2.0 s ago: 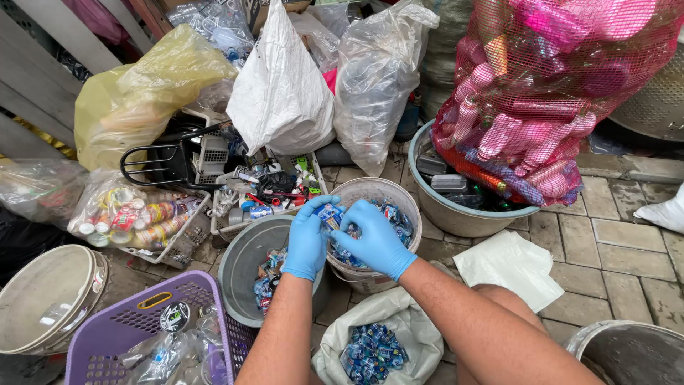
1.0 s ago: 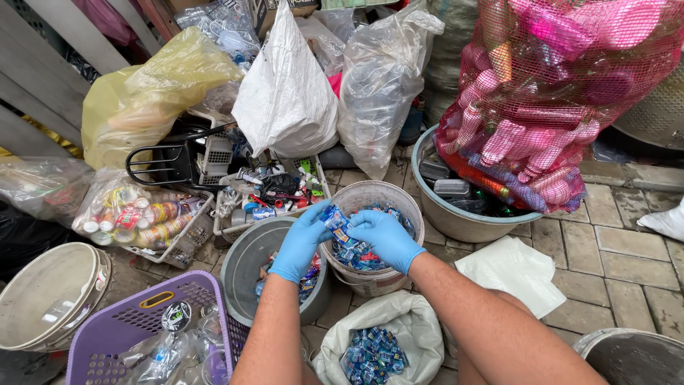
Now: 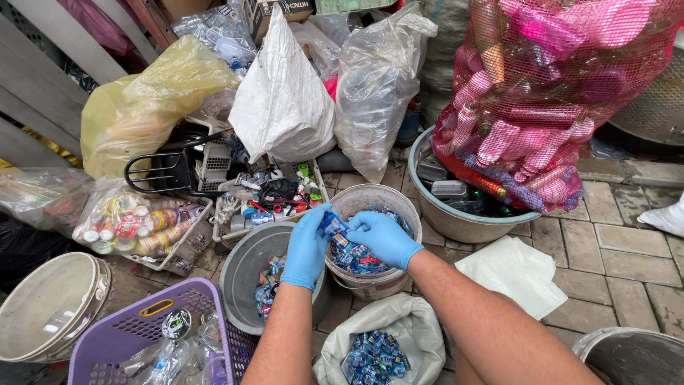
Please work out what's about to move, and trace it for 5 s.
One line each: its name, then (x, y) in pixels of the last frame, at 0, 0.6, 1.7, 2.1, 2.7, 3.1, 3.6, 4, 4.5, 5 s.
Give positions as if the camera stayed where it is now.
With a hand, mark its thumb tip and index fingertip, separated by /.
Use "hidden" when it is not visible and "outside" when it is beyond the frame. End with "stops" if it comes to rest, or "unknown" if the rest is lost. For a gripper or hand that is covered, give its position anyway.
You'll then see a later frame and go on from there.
blue plastic bottle label: (333, 227) (339, 226) (350, 221) (350, 218) (348, 221) (351, 221) (351, 222) (350, 220) (349, 220) (362, 318)
left hand: (323, 209)/(329, 203) (330, 209)/(334, 205) (335, 220)/(345, 215) (338, 219)/(339, 201) (338, 220)/(346, 216) (349, 223)/(351, 216) (348, 222)/(349, 220) (344, 218)/(346, 219) (340, 216)/(342, 213) (320, 260)/(320, 256)
right hand: (348, 234)/(347, 234) (356, 230)/(353, 233) (364, 200)/(351, 201) (357, 218)/(354, 209) (352, 219)/(351, 214) (353, 222)/(352, 212) (350, 219)/(348, 221) (354, 213)/(351, 218) (355, 222)/(351, 218) (358, 306)/(363, 311)

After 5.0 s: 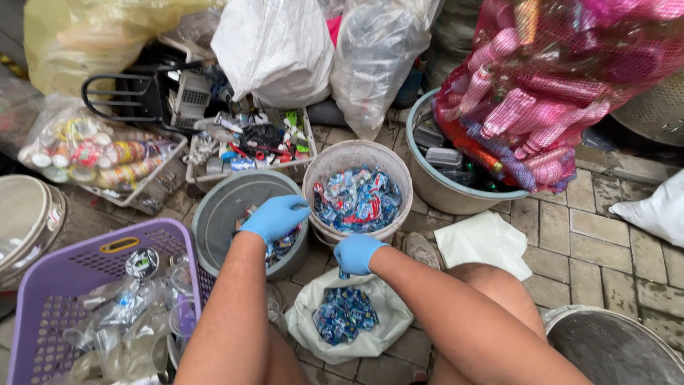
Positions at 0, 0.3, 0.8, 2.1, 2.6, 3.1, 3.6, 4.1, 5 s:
blue plastic bottle label: (344, 273) (347, 312) hidden hidden hidden hidden hidden hidden hidden
blue plastic bottle label: hidden hidden hidden hidden (342, 192) (344, 194) (342, 182) (360, 142) (370, 142)
left hand: (310, 210)/(309, 206) (308, 219)/(304, 214) (311, 214)/(312, 210) (317, 216)/(322, 208) (332, 202)/(309, 179) (326, 201)/(326, 195) (317, 190)/(318, 188) (338, 151)/(343, 150) (344, 165)/(353, 161)
right hand: (342, 261)/(346, 266) (350, 309)/(354, 309) (323, 301)/(333, 300) (361, 213)/(364, 213) (347, 197)/(342, 199) (369, 198)/(362, 188) (365, 185)/(361, 184) (358, 136)/(364, 137) (366, 143)/(382, 123)

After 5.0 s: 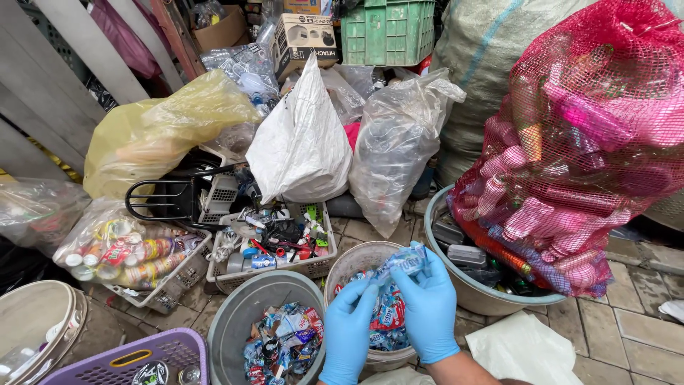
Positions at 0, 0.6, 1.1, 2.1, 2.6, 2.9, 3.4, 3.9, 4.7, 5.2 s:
blue plastic bottle label: (399, 264) (383, 278) (376, 284) (365, 285) (348, 280) (346, 280) (346, 278) (348, 277) (360, 284) (363, 291)
left hand: (374, 288)/(382, 283) (369, 286)/(375, 289) (367, 284)/(371, 274) (349, 284)/(360, 271) (332, 280)/(338, 260) (329, 278)/(328, 257) (327, 277)/(328, 256) (345, 279)/(333, 256) (351, 279)/(355, 273) (359, 280)/(364, 274)
right hand: (395, 267)/(410, 245) (385, 279)/(381, 266) (372, 282)/(370, 275) (364, 281)/(361, 277) (358, 290)/(362, 300) (355, 296)/(360, 300) (354, 294)/(359, 299) (352, 295)/(363, 288) (358, 290)/(358, 286) (367, 278)/(366, 276)

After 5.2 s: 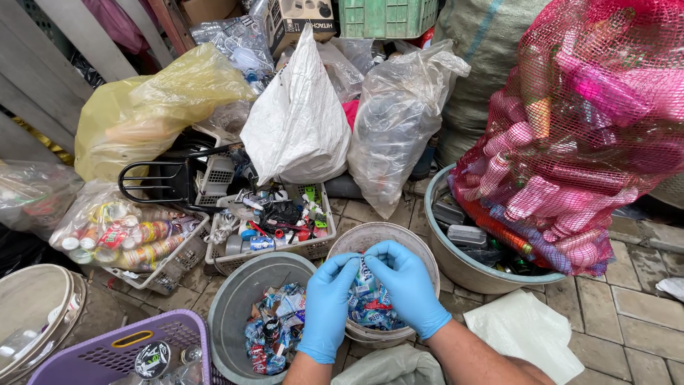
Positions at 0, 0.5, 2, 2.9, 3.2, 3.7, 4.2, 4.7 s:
blue plastic bottle label: (363, 273) (364, 266) (361, 261) stops

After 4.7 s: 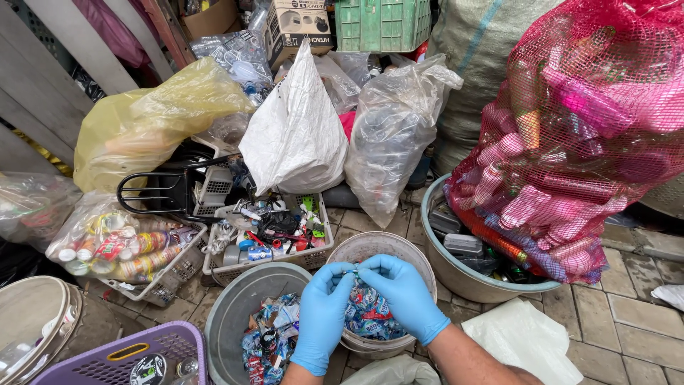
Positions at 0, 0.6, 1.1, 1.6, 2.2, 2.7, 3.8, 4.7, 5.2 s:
blue plastic bottle label: (357, 269) (362, 303) outside hidden hidden hidden hidden hidden hidden
blue plastic bottle label: hidden hidden hidden hidden hidden (363, 304) (361, 292) (343, 266) (361, 254)
left hand: (352, 275)/(357, 268) (316, 266)/(319, 261) (340, 321)/(336, 310) (334, 313)/(334, 301) (271, 317)/(270, 324) (290, 325)/(288, 329) (351, 295)/(359, 286) (318, 264)/(326, 259) (336, 274)/(337, 266)
right hand: (360, 272)/(355, 271) (361, 305)/(360, 311) outside outside (382, 305)/(376, 301) (369, 317)/(370, 315) (362, 299)/(365, 310) (362, 268)/(360, 272) (376, 264)/(363, 237)

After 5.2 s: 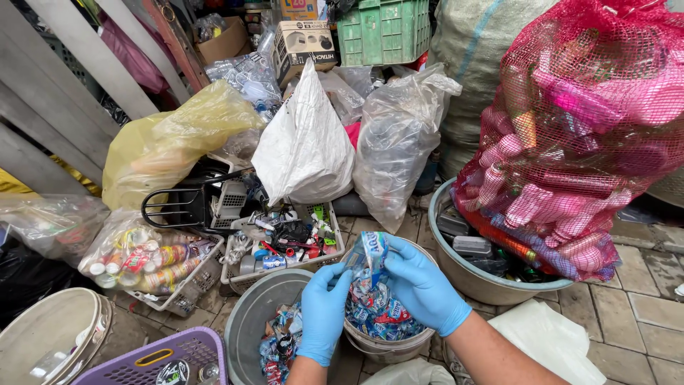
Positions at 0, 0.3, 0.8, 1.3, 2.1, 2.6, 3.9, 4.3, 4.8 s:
left hand: (348, 273)/(349, 266) (362, 275)/(362, 261) (361, 275)/(352, 255) (365, 277)/(357, 255) (359, 269)/(363, 265) (371, 275)/(378, 272) (373, 276)/(376, 271) (367, 276)/(371, 273) (359, 269)/(368, 274)
right hand: (385, 260)/(372, 237) (382, 262)/(377, 239) (373, 269)/(379, 240) (373, 266)/(376, 242) (371, 272)/(376, 239) (378, 259)/(374, 262) (388, 251)/(382, 241) (385, 253)/(385, 239) (394, 247)/(395, 232)

